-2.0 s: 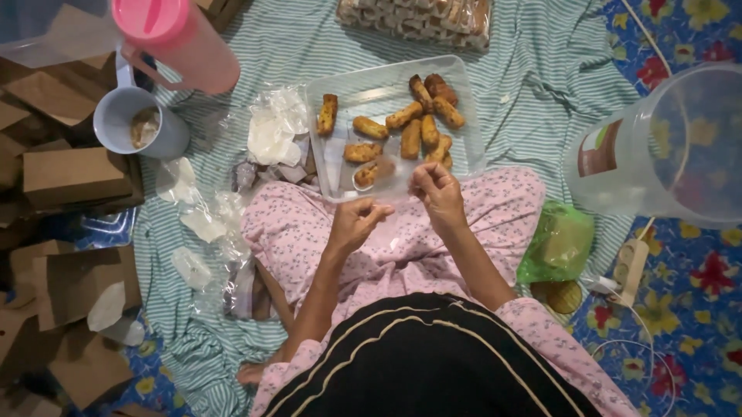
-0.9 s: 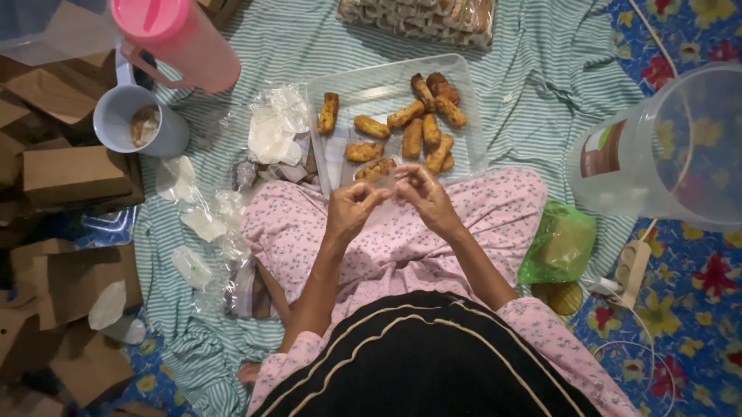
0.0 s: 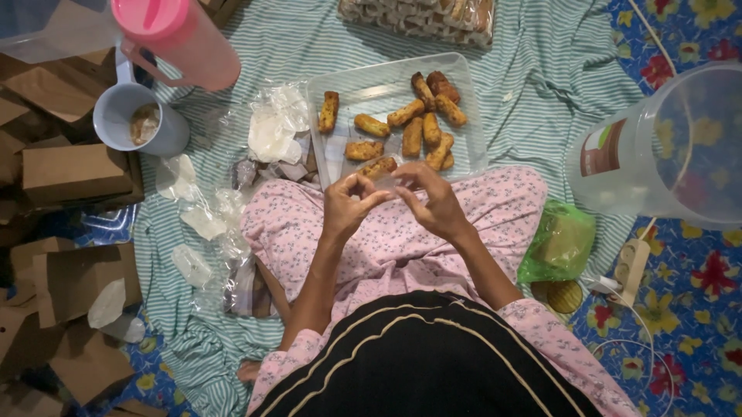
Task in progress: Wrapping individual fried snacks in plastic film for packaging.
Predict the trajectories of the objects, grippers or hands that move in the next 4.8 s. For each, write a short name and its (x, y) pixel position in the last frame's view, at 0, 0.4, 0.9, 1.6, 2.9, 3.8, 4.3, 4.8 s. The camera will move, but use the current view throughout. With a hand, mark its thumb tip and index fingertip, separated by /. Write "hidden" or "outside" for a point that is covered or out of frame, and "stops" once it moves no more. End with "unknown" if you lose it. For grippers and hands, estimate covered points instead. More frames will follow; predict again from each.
small clear plastic wrapper: (387, 195) (389, 197) (388, 202) (380, 193) (402, 176) (407, 178) (399, 180) (407, 180)
left hand: (392, 196)/(376, 193) (392, 196)/(385, 184) (386, 196)/(387, 194) (370, 177)/(360, 184) (376, 194)/(369, 192) (382, 197)/(376, 196) (370, 191)/(366, 189) (382, 197)/(377, 194)
right hand: (396, 189)/(393, 173) (400, 186)/(401, 177) (401, 182)/(400, 182) (374, 230)/(397, 162) (442, 155)/(443, 153) (440, 156)/(457, 144) (433, 165)/(436, 162) (443, 158)/(446, 156)

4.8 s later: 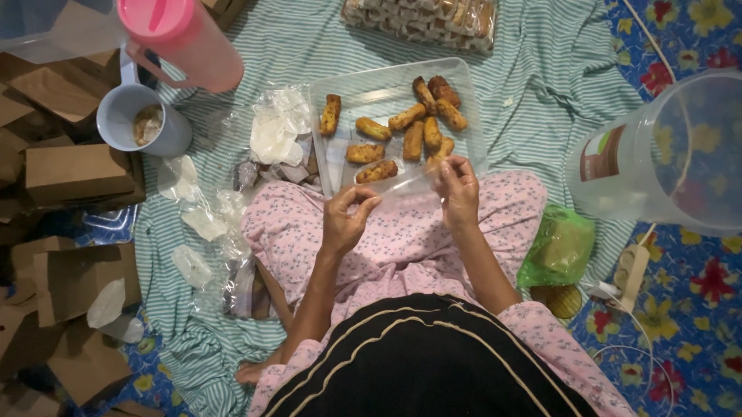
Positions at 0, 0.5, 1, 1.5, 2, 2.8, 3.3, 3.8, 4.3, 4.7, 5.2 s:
small clear plastic wrapper: (408, 183) (411, 181) (410, 174) (433, 165) (431, 169) (438, 178) (461, 174) (466, 166) stops
left hand: (383, 199)/(378, 197) (383, 198)/(379, 197) (375, 191)/(373, 191) (390, 189)/(400, 173) (413, 194)/(409, 185) (415, 198)/(418, 181) (376, 182)/(368, 163) (379, 188)/(364, 161) (377, 186)/(368, 164) (379, 183)/(372, 164) (380, 184)/(376, 167)
right hand: (444, 161)/(447, 159) (452, 157)/(456, 157) (481, 164)/(453, 150) (442, 162)/(434, 142) (442, 162)/(428, 147) (443, 167)/(432, 152) (470, 165)/(460, 152) (473, 162)/(464, 151) (473, 160)/(464, 149) (473, 160)/(465, 149) (479, 159)/(468, 146)

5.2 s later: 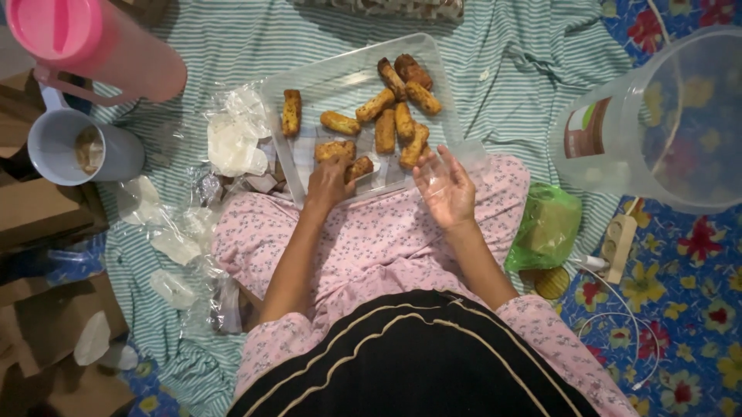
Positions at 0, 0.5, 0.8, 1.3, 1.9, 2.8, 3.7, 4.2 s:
small clear plastic wrapper: (448, 163) (450, 165) (452, 165) (454, 160) (446, 166) (452, 165) (455, 156) (461, 148)
fried snack in white paper liner: (356, 170) (358, 169) (358, 166) (380, 207) (388, 227) (397, 221) (398, 215) (408, 214)
left hand: (356, 182)/(350, 164) (360, 180)/(351, 161) (356, 178)/(352, 162) (375, 223)/(371, 196) (388, 235)/(381, 212) (396, 225)/(389, 205) (395, 217)/(389, 200) (409, 217)/(398, 195)
right hand: (455, 158)/(443, 144) (457, 160)/(443, 147) (459, 158)/(446, 145) (458, 154)/(444, 137) (443, 168)/(427, 149) (432, 181)/(413, 158) (445, 175)/(414, 154) (419, 198)/(403, 178)

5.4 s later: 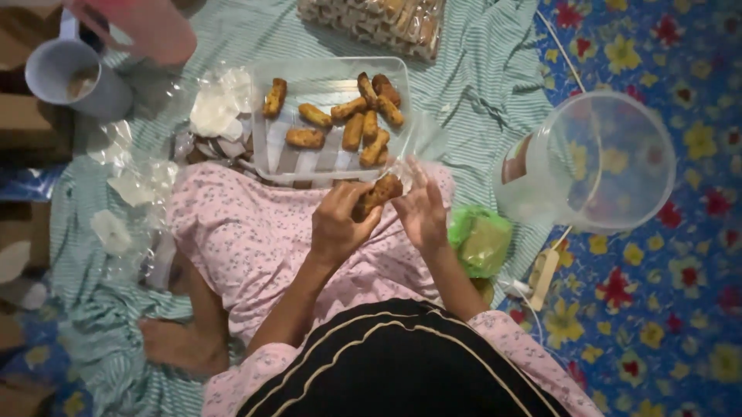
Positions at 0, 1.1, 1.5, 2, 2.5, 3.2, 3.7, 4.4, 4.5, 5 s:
small clear plastic wrapper: (419, 151) (463, 169) (466, 180) (419, 176) (393, 158) (400, 145) (409, 139) (381, 131) (383, 130) (372, 136)
fried snack in white paper liner: (379, 195) (408, 203) (412, 201) (375, 191) (348, 184) (357, 172) (359, 168) (351, 160) stops
left hand: (381, 208)/(374, 186) (406, 215)/(402, 195) (411, 214)/(408, 194) (381, 209)/(370, 179) (340, 212)/(339, 185) (343, 203)/(335, 177) (340, 201)/(332, 177) (335, 189)/(326, 174) (333, 185)/(324, 172) (324, 188)/(318, 177)
right hand: (432, 181)/(409, 155) (444, 186)/(413, 171) (446, 182)/(434, 157) (404, 171)/(400, 156) (377, 165)/(367, 149) (365, 161)/(356, 144) (413, 146)/(380, 126) (353, 161)/(349, 138) stops

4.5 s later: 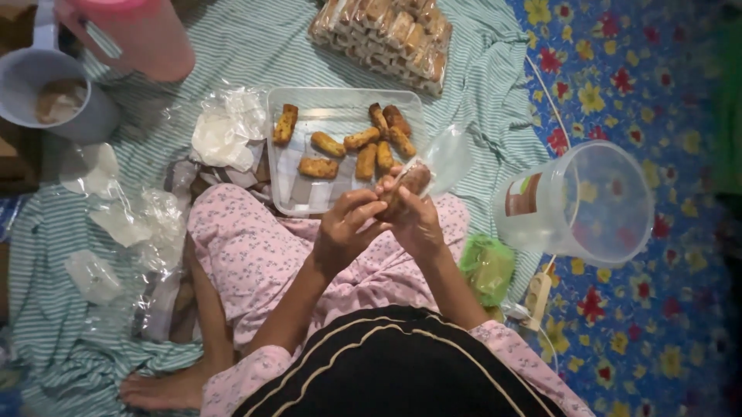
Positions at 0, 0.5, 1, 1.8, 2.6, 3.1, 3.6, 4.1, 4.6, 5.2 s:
small clear plastic wrapper: (431, 163) (424, 169) (425, 166) (431, 167) (426, 173) (419, 180) (419, 178) (425, 175) (389, 199) (372, 215)
fried snack in white paper liner: (405, 191) (402, 194) (406, 186) (414, 183) (416, 187) (414, 185) (416, 182) (421, 179) (391, 202) (374, 219)
left hand: (390, 216)/(386, 204) (380, 218)/(377, 209) (390, 214)/(387, 190) (397, 217)/(394, 206) (393, 217)/(381, 211) (388, 205)/(379, 206) (386, 199)/(378, 207) (399, 210)/(389, 199) (366, 194)/(359, 178) (359, 209)/(353, 206)
right hand: (403, 191)/(396, 168) (403, 190)/(391, 170) (383, 207)/(379, 186) (439, 185)/(408, 160) (407, 192)/(402, 184) (389, 207)/(388, 193) (387, 205)/(390, 191) (394, 200)/(396, 187) (389, 239)/(379, 226) (389, 232)/(368, 204)

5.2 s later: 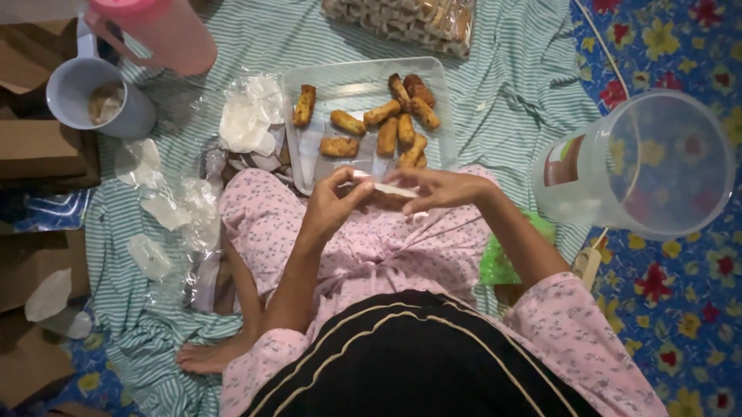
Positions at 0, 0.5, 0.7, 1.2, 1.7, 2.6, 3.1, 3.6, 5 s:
small clear plastic wrapper: (385, 191) (385, 182) (385, 182) (387, 188) (386, 196) (391, 204) (395, 210) stops
fried snack in white paper liner: (387, 195) (385, 185) (385, 185) (387, 190) (386, 198) (391, 207) (393, 212) (391, 212) (387, 212)
left hand: (371, 185)/(366, 183) (363, 175)/(359, 179) (363, 175)/(356, 180) (370, 183)/(356, 192) (367, 193)/(353, 199) (360, 192)/(365, 196) (388, 230)/(389, 191) (382, 222)/(384, 197) (396, 224)/(397, 207)
right hand: (402, 207)/(382, 180) (410, 177)/(410, 175) (411, 175)/(415, 176) (412, 180)/(424, 187) (413, 190)/(427, 196) (415, 198)/(433, 204) (420, 204)/(436, 209) (420, 205)/(435, 210) (399, 224)/(385, 193)

